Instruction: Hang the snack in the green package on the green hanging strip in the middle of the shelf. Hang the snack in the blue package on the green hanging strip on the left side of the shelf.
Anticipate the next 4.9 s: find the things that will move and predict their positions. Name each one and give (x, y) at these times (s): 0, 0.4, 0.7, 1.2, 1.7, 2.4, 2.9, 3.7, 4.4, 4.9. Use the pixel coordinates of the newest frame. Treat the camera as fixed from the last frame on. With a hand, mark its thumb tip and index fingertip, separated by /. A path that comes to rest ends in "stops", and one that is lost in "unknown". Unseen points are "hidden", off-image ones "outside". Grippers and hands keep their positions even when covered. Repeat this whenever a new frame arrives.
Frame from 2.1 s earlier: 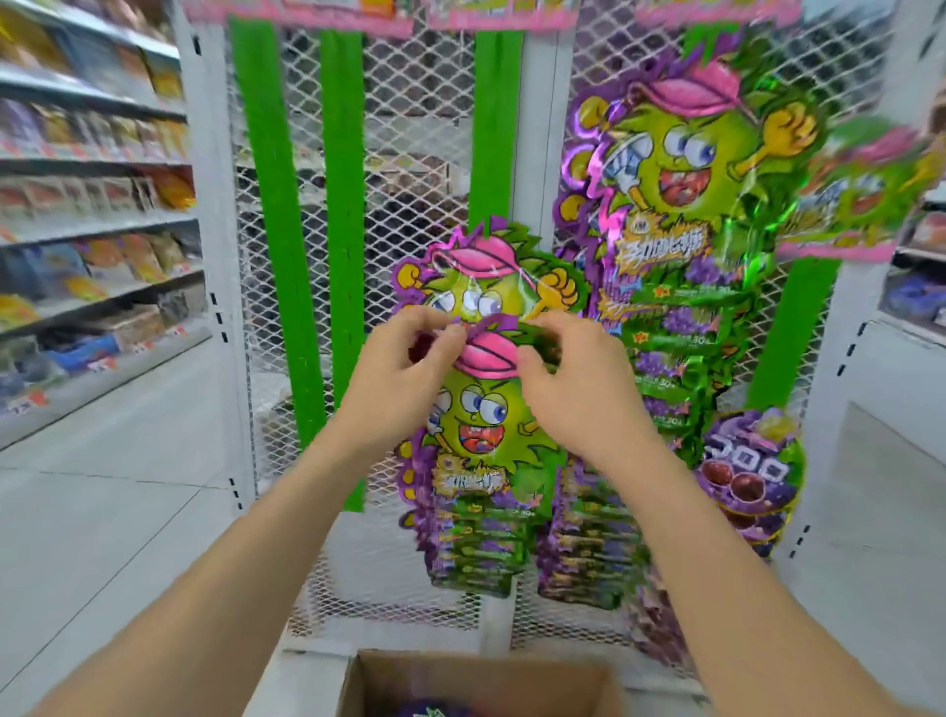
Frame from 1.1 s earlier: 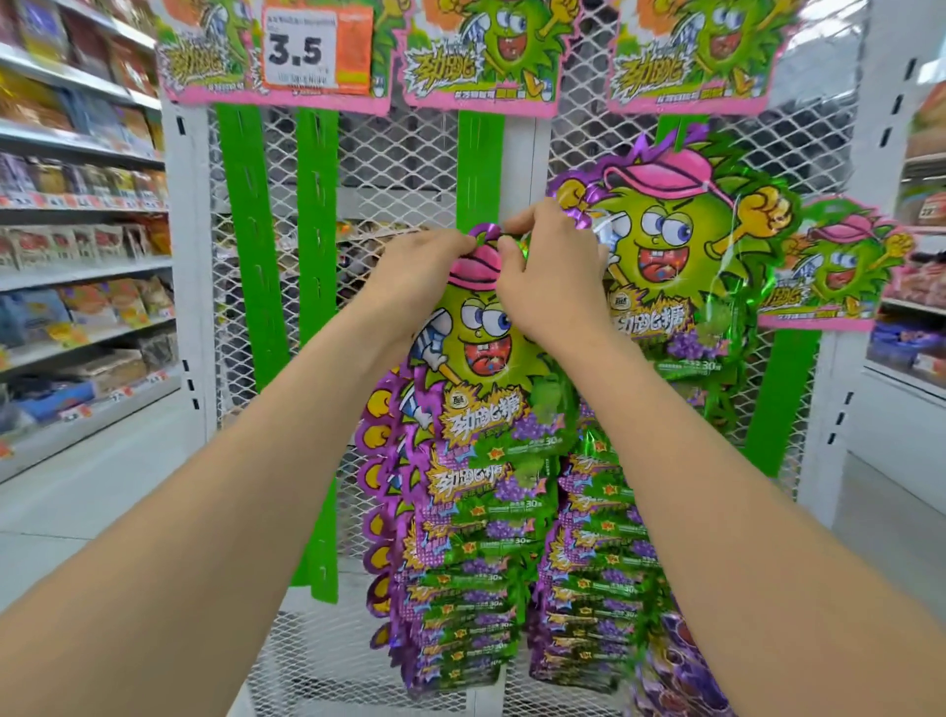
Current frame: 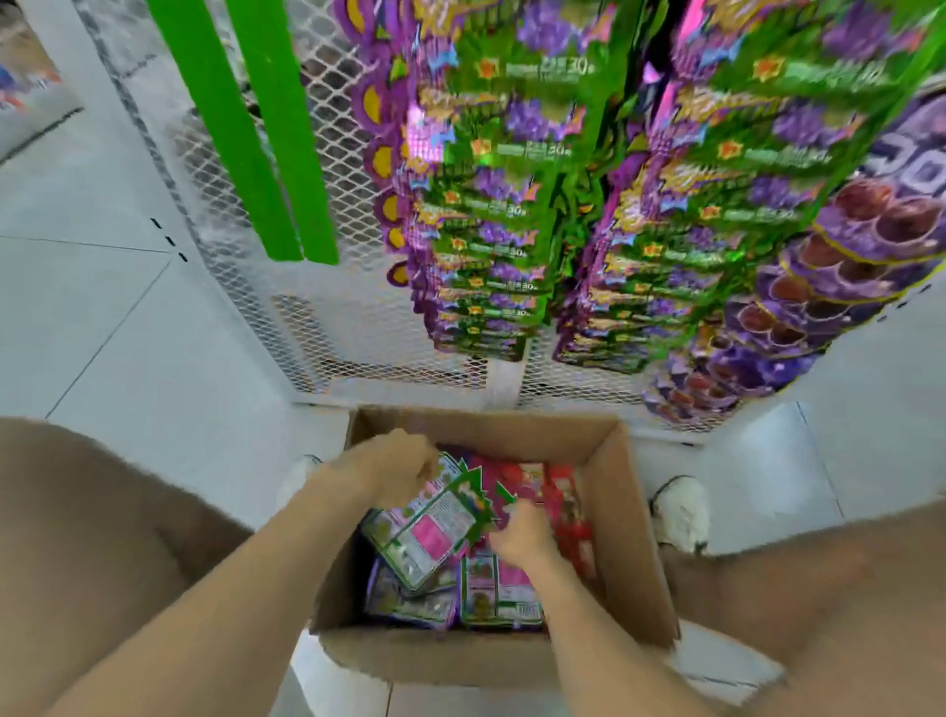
blue monster candy packet: (429, 525) (432, 515) (455, 465) (383, 542) (301, 313) (154, 390) (23, 441) (227, 402) (231, 359) outside
blue monster candy packet: (500, 588) (500, 588) (500, 588) (500, 588) (500, 588) (500, 588) (500, 588) (500, 588) (404, 527) (450, 469)
left hand: (416, 468)/(422, 480) (420, 462)/(433, 455) (475, 367)/(462, 388) (407, 321)/(425, 331) (328, 156)/(273, 138) (330, 240)/(290, 292) (318, 277)/(330, 332) (365, 318)/(375, 315) (360, 293)/(366, 291) (303, 244)/(308, 235)
right hand: (488, 538)/(507, 541) (486, 479)/(493, 497) (450, 436)/(467, 457) (465, 354)/(476, 326) (415, 288)/(414, 273) (362, 301)/(386, 315) (354, 304)/(398, 338) (489, 432)/(502, 429) (441, 517)/(467, 496) (448, 407)/(493, 404)

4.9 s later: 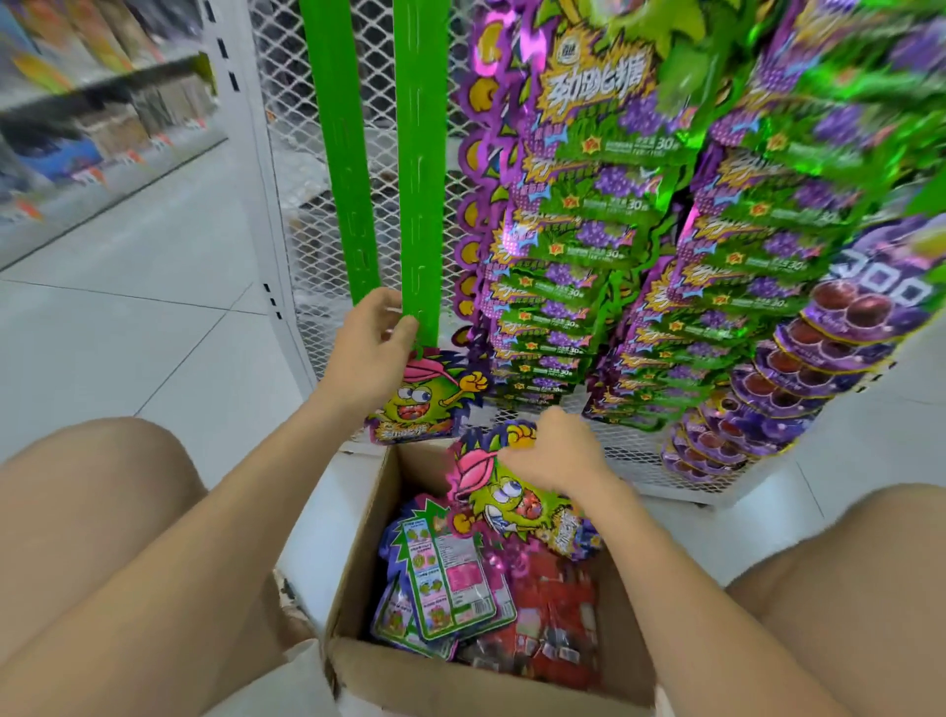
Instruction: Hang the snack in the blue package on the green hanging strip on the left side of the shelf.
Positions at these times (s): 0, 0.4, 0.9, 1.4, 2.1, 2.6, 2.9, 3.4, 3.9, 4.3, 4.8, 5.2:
blue monster candy packet: (514, 500) (474, 392) (459, 377) (452, 403) (446, 368) (446, 387) (413, 352) (427, 339) stops
blue monster candy packet: (446, 574) (446, 574) (446, 574) (446, 574) (446, 574) (446, 574) (446, 574) (474, 566) (494, 558) (488, 533) (489, 385) (460, 327)
left hand: (414, 316)/(414, 309) (418, 285)/(426, 325) (431, 291)/(440, 330) (428, 298)/(426, 333) (440, 285)/(434, 323) (425, 342)/(416, 298) (445, 434)/(434, 384) (449, 556)/(398, 536) (465, 547)/(455, 540) (524, 506)/(509, 496) (417, 276)/(395, 219) (425, 233)/(425, 246)
right hand: (503, 452)/(544, 450) (487, 345)/(477, 333) (451, 306)/(469, 327) (441, 351)/(468, 365) (458, 313)/(481, 346) (470, 343)/(496, 335) (491, 441)/(502, 445) (525, 533)/(531, 524) (531, 546)/(536, 543) (502, 452)/(512, 448) (489, 352)/(474, 327) (474, 284)/(460, 268)

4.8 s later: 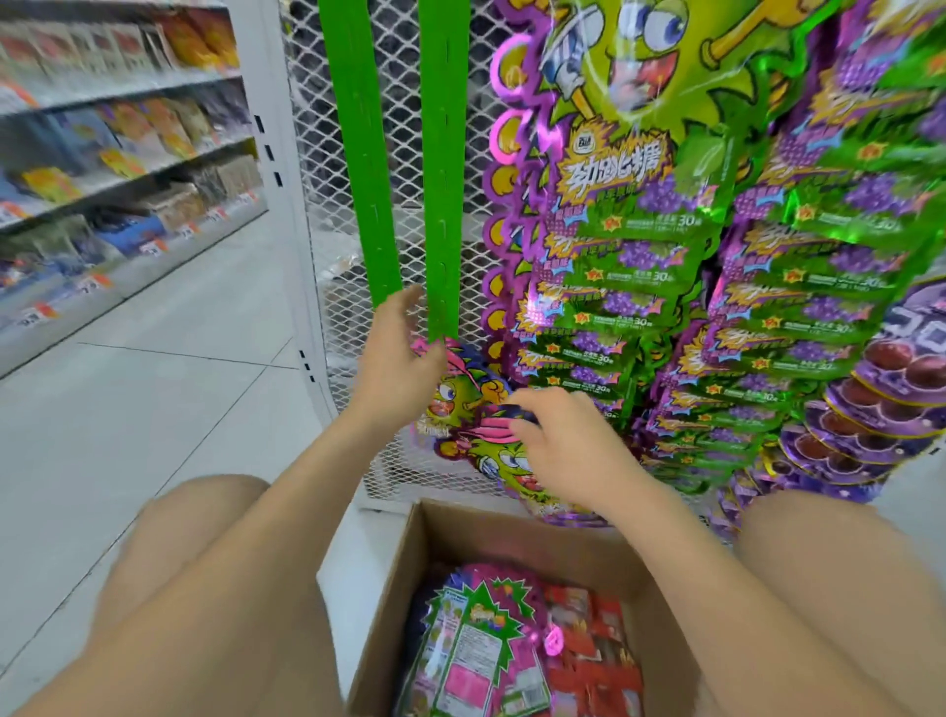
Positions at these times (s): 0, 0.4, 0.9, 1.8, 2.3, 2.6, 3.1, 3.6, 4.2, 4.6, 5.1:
blue monster candy packet: (517, 461) (486, 401) (458, 411) (468, 455) (448, 409) (449, 431) (453, 393) stops
blue monster candy packet: (470, 658) (470, 658) (470, 658) (470, 658) (470, 658) (470, 658) (470, 658) (457, 645) (515, 609) (507, 548) (505, 404)
left hand: (443, 346)/(421, 291) (450, 305)/(450, 317) (432, 311)/(453, 347) (420, 306)/(431, 340) (430, 308)/(440, 359) (427, 309)/(417, 372) (481, 467)/(472, 454) (480, 660)/(444, 613) (505, 587)/(515, 581) (472, 521)/(485, 506) (439, 312)/(427, 253)
right hand: (517, 422)/(500, 395) (499, 354)/(485, 338) (454, 336)/(454, 339) (471, 382)/(476, 357) (462, 344)/(479, 327) (467, 366)/(480, 346) (509, 440)/(504, 437) (548, 616)/(559, 614) (577, 605)/(586, 553) (556, 518)/(557, 523) (557, 390)/(514, 327)

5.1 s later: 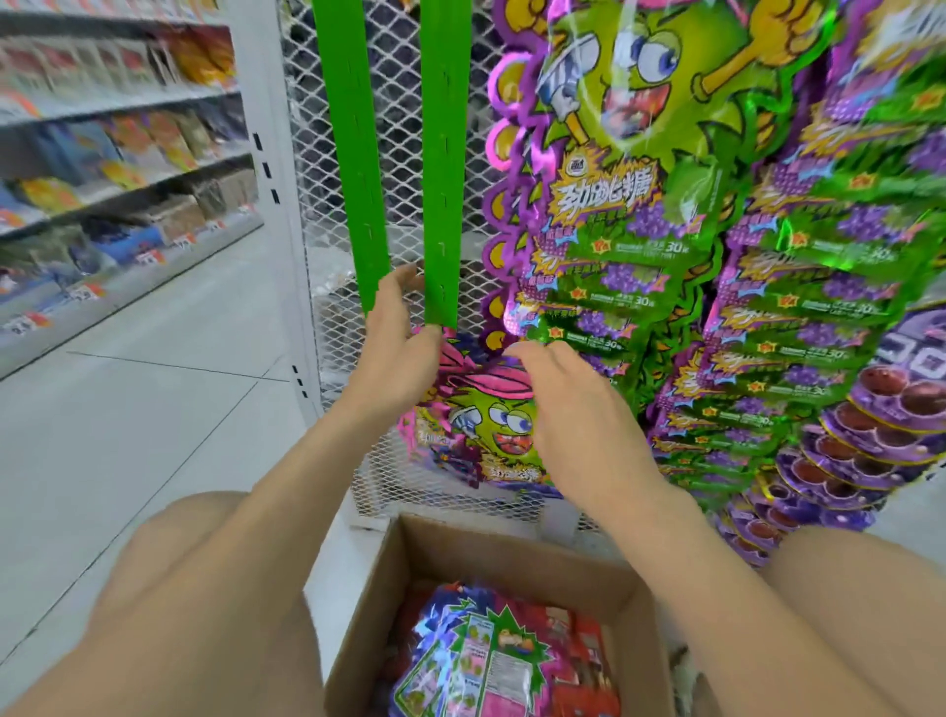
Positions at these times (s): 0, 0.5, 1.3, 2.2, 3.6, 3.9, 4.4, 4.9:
blue monster candy packet: (500, 426) (446, 384) (442, 379) (442, 379) hidden hidden hidden hidden
blue monster candy packet: (495, 673) (495, 673) (495, 673) (512, 709) (474, 372) (449, 354) (442, 380) (443, 389)
left hand: (435, 331)/(423, 271) (429, 286)/(453, 320) (468, 460)/(466, 439) (483, 686)/(460, 664) (423, 260)/(433, 238) (414, 231)/(441, 274) (410, 240)/(435, 286) (417, 234)/(439, 269)
right hand: (552, 412)/(509, 348) (465, 283)/(468, 283) (495, 467)/(490, 465) (571, 627)/(575, 630) (484, 295)/(486, 282) (461, 250)/(465, 247) (434, 265)/(451, 271) (444, 248)/(476, 227)

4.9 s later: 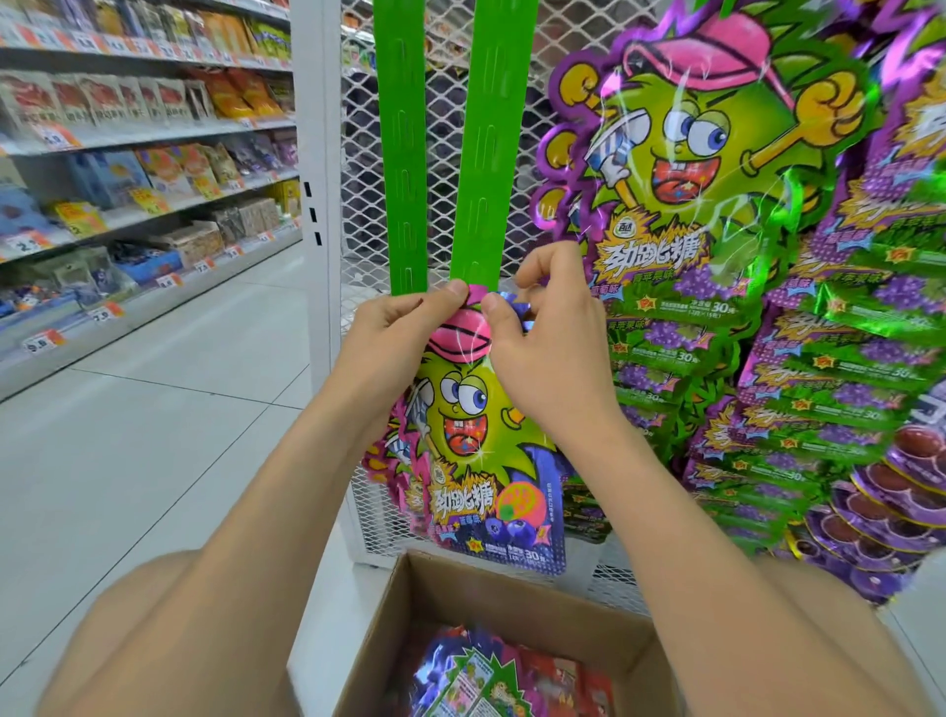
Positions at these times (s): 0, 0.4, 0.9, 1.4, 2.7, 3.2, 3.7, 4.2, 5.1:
blue monster candy packet: (473, 432) (469, 441) (464, 386) (464, 386) hidden hidden hidden hidden hidden
blue monster candy packet: hidden hidden outside outside (527, 430) (503, 347) (484, 392) (478, 352) (478, 352)
blue monster candy packet: hidden hidden hidden hidden hidden hidden hidden outside (512, 705)
left hand: (464, 284)/(481, 317) (465, 322)/(467, 359) (495, 615)/(484, 591) outside/(432, 692) (477, 293)/(473, 249) (475, 202)/(489, 261) (478, 252)/(468, 303) (498, 578)/(494, 570) (525, 706)/(499, 691)
right hand: (489, 298)/(523, 281) (500, 345)/(514, 332) (539, 579)/(550, 591) outside/(573, 696) (543, 370)/(549, 367) (513, 219)/(528, 254) (499, 286)/(530, 310) (547, 584)/(551, 601) (544, 622)/(564, 663)

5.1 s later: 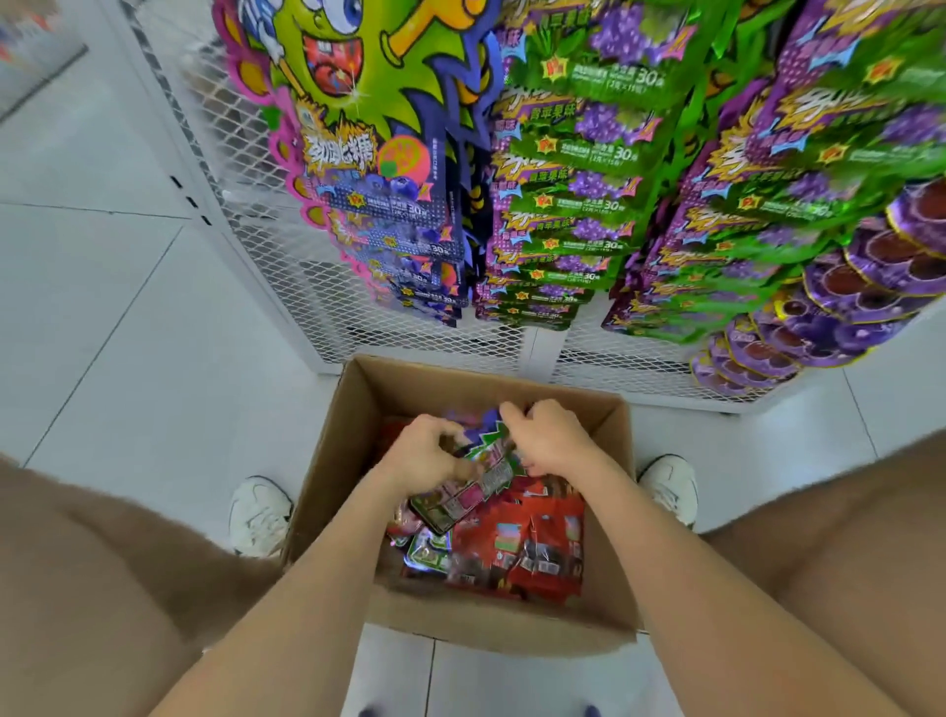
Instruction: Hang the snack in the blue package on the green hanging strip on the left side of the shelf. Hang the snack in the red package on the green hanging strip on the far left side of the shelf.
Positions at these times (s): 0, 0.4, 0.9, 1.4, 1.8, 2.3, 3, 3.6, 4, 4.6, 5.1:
blue monster candy packet: (466, 480) (486, 453) (449, 103) outside outside outside (381, 12) (359, 56) stops
red snack packet: hidden hidden hidden hidden hidden hidden hidden (487, 539) (487, 539) (417, 546) (354, 451)
left hand: (484, 477)/(459, 468) (479, 470)/(475, 424) outside unknown
right hand: (500, 408)/(521, 440) (519, 391)/(516, 396) outside outside outside unknown

